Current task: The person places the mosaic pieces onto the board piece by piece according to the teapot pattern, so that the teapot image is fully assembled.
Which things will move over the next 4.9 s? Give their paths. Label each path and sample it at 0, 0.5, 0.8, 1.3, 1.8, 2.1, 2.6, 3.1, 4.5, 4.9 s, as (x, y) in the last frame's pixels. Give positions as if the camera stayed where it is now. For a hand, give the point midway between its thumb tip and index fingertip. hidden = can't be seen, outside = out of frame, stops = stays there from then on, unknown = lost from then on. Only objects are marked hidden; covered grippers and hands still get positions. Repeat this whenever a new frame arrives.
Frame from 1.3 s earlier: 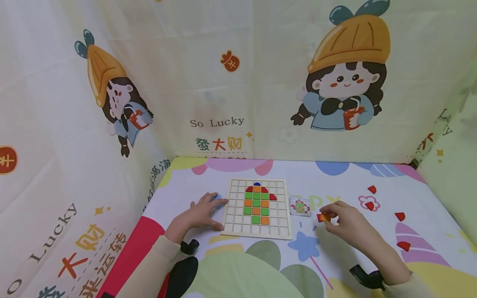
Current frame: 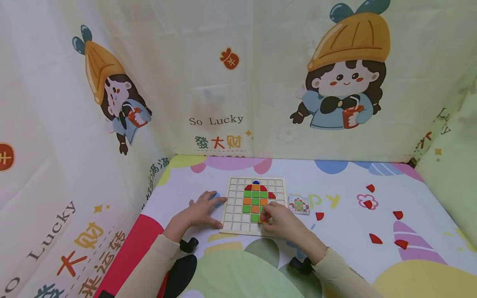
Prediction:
orange square tile: (263, 219) (248, 219) stops
red quarter-circle tile: (320, 216) (320, 216) (320, 216) (320, 216) (320, 216) (320, 216) (320, 216) hidden (316, 210) (306, 206)
right hand: (264, 225) (249, 223) (244, 224) (242, 221) (245, 222) (247, 221) (262, 216) (295, 213) (315, 215) (304, 210)

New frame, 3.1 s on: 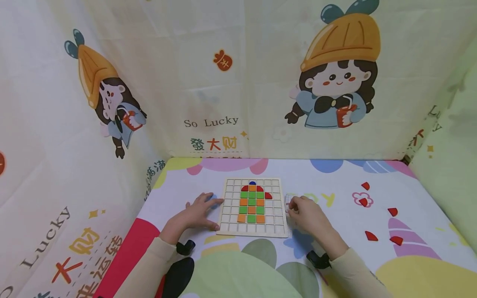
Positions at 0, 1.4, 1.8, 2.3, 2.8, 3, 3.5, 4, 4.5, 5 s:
red quarter-circle tile: hidden (312, 209) (301, 206) (285, 201) (279, 198) (278, 198) (277, 202) stops
right hand: (292, 213) (311, 214) (300, 210) (281, 203) (276, 202) (276, 202) (276, 204) (281, 201) (304, 195) (327, 190)

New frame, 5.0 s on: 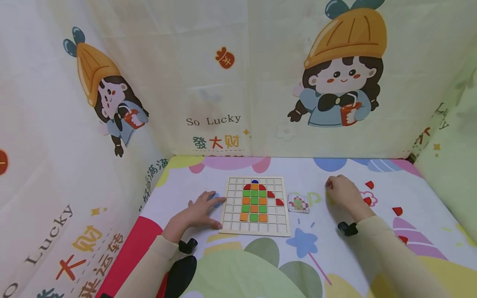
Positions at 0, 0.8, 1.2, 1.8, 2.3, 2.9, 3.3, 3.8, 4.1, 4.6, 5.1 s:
red quarter-circle tile: (370, 185) (368, 182) (367, 181) (366, 185) (355, 187) (341, 190) (326, 193) (302, 198) (288, 203) (280, 208) (279, 208)
right hand: (330, 189) (360, 185) (371, 186) (370, 191) unknown

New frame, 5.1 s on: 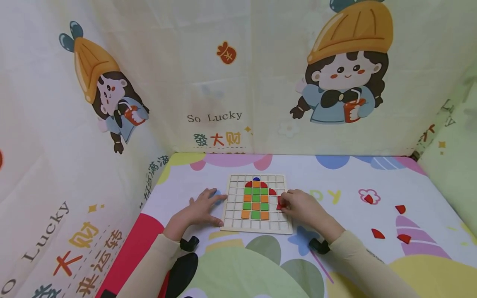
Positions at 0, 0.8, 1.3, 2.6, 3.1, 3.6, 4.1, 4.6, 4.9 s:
red quarter-circle tile: (378, 234) (378, 234) (378, 234) (377, 234) (371, 231) (350, 225) (321, 219) (303, 213) (290, 210)
right hand: (282, 211) (280, 212) (285, 206) (381, 242) (371, 236) (348, 232) (322, 221) (302, 213) (289, 213)

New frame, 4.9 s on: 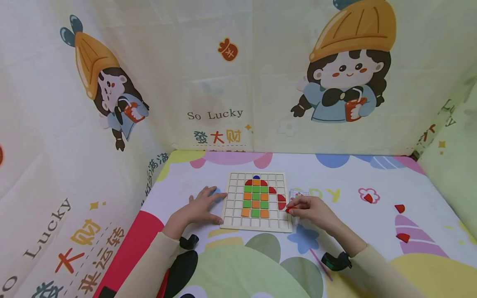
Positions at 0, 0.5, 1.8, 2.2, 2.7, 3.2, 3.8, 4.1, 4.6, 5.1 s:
red quarter-circle tile: (290, 209) (276, 213) stops
red quarter-circle tile: (403, 238) (403, 238) (403, 238) (403, 238) (403, 237) (403, 236) (393, 234) (389, 232) (360, 218) (332, 210)
right hand: (289, 211) (274, 218) (285, 210) (316, 211) (371, 223) (403, 240) (397, 241) (389, 238) (361, 221) (334, 211)

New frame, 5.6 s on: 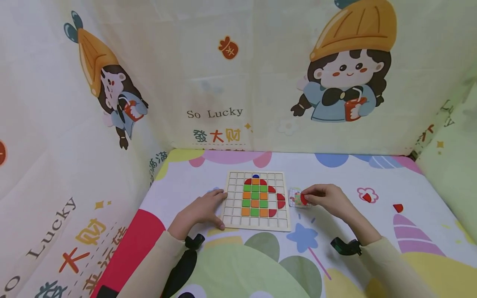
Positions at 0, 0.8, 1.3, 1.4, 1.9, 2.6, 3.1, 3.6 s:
red quarter-circle tile: (304, 199) (256, 195) (241, 199) (240, 200) (240, 202) (240, 201) (240, 200) (240, 196)
right hand: (304, 198) (257, 195) (240, 199) (240, 199) (237, 203) (236, 206) (238, 207) (235, 202)

